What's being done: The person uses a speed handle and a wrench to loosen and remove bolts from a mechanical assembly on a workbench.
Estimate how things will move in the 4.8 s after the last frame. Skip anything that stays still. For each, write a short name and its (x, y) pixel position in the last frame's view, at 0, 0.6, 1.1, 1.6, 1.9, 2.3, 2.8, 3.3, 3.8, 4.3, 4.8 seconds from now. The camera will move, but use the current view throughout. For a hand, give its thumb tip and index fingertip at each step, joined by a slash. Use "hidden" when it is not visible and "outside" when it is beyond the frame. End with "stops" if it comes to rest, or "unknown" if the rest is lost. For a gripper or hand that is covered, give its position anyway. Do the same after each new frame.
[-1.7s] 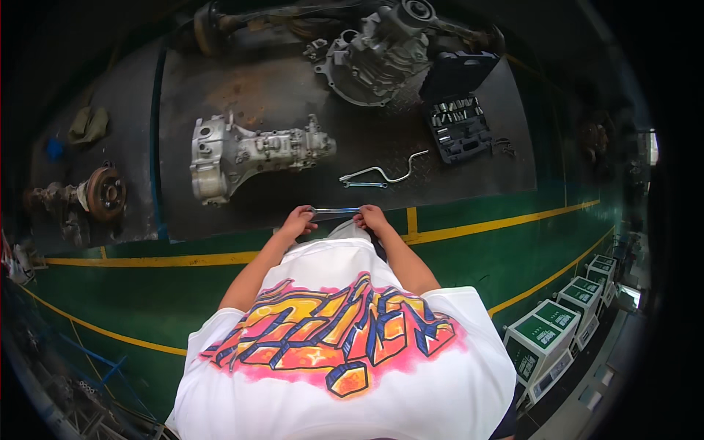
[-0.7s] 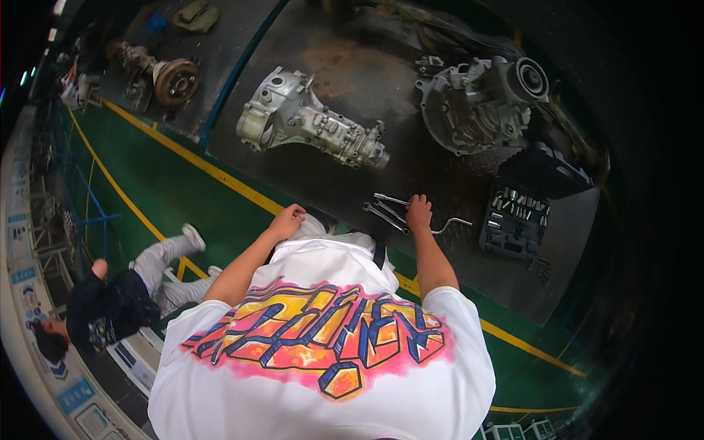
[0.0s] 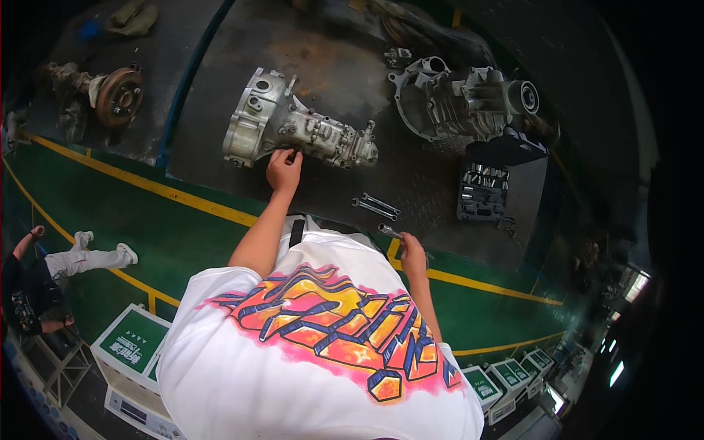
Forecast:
chrome crank-shaped speed handle: (409, 242) (348, 217) (341, 200) (343, 195) (341, 138) (325, 150) (291, 116) (281, 153) (319, 128) (313, 153) (333, 148)
left hand: (299, 150)/(292, 149) (322, 168)/(330, 174) (296, 153)/(304, 154) (306, 148)/(312, 148) (307, 148)/(312, 148) (299, 145)/(308, 143) (298, 140)/(300, 141) (287, 141)/(291, 140) (301, 192)/(306, 196) (289, 193)/(290, 194) (334, 154)/(324, 142)
right hand: (405, 242)/(402, 232) (344, 215)/(350, 218) (343, 201)/(337, 194) (327, 182)/(327, 169) (329, 137)/(314, 118) (302, 138)/(303, 131) (282, 87)/(268, 112) (248, 147)/(267, 180) (311, 129)/(321, 147) (320, 132)/(317, 155) (333, 122)/(335, 131)

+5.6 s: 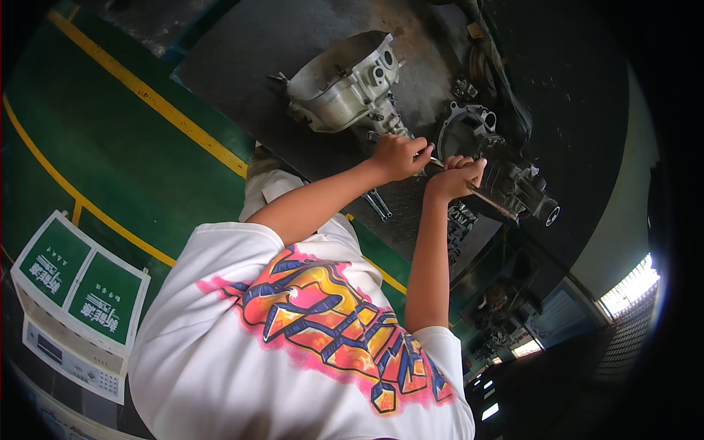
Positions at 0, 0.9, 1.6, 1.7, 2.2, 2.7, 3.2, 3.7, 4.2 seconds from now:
chrome crank-shaped speed handle: (459, 170) (437, 164) (439, 137) (435, 150) (424, 171) (424, 176) (421, 147) (429, 163) (434, 180)
left hand: (430, 147)/(419, 149) (449, 118)/(458, 109) (516, 231)/(491, 225) (515, 239)/(491, 233) (523, 210)/(496, 208) (506, 238)/(481, 235) (505, 230)/(482, 230) (494, 236)/(472, 235) (499, 239)/(480, 236)
right hand: (485, 155)/(466, 166) (418, 142)/(417, 168) (437, 104)/(427, 130) (427, 118)/(416, 145) (451, 164)/(435, 184) (456, 171)/(438, 188) (401, 113)/(398, 139) (446, 146)/(434, 156) (448, 167)/(436, 176)

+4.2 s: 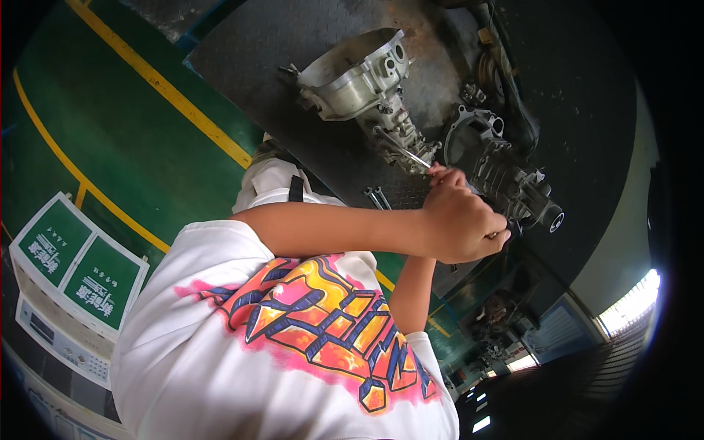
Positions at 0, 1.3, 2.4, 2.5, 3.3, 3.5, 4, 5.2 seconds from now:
chrome crank-shaped speed handle: (435, 172) (473, 205) (408, 234) (408, 234) (415, 215) stops
left hand: (502, 231)/(482, 229) (346, 144)/(343, 147) (296, 143)/(299, 146) (287, 150)/(290, 152) (276, 225)/(276, 222) (276, 236)/(276, 232) (281, 223)/(281, 221) (347, 127)/(342, 118)
right hand: (449, 161)/(437, 170) (504, 204)/(480, 214) (405, 221)/(403, 217) (405, 220)/(403, 215) (403, 204)/(407, 197) (386, 219)/(391, 210) (378, 220)/(377, 215) (343, 239)/(338, 238)

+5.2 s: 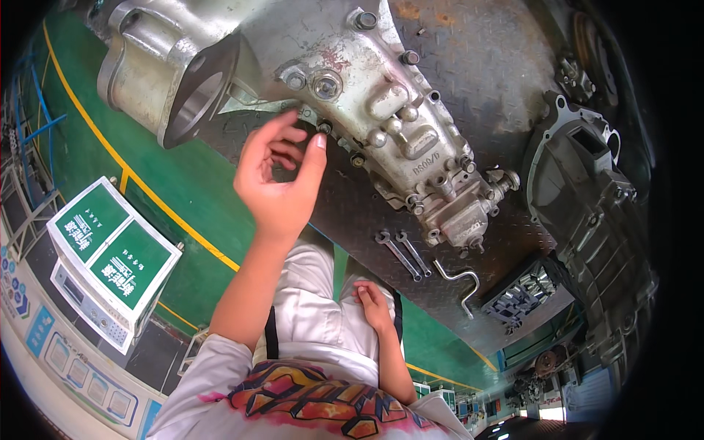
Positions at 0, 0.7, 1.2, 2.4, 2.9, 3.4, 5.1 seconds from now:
left hand: (318, 136)/(303, 118) (323, 122)/(312, 111) (323, 103)/(308, 84) (404, 302)/(400, 292) (453, 340)/(454, 336) (434, 319)/(430, 313) (391, 359)/(392, 358)
right hand: (361, 286)/(355, 283) (385, 278)/(379, 273) (373, 311)/(371, 306) (387, 351)/(387, 347) (421, 366)/(420, 362) (457, 350)/(457, 347) (470, 357)/(469, 355)

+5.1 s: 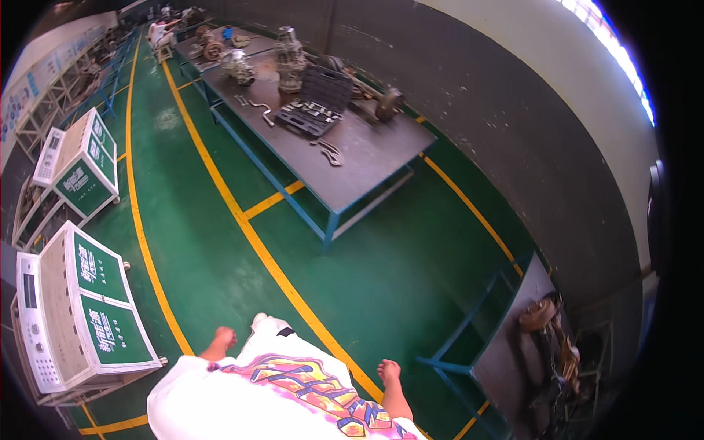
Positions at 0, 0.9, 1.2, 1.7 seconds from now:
left hand: (231, 327)/(233, 328) (196, 215)/(198, 217) (167, 229)/(168, 231) (165, 162)/(166, 165)
right hand: (384, 359)/(382, 357) (305, 261)/(303, 263) (252, 150)/(251, 152) (235, 92)/(237, 92)

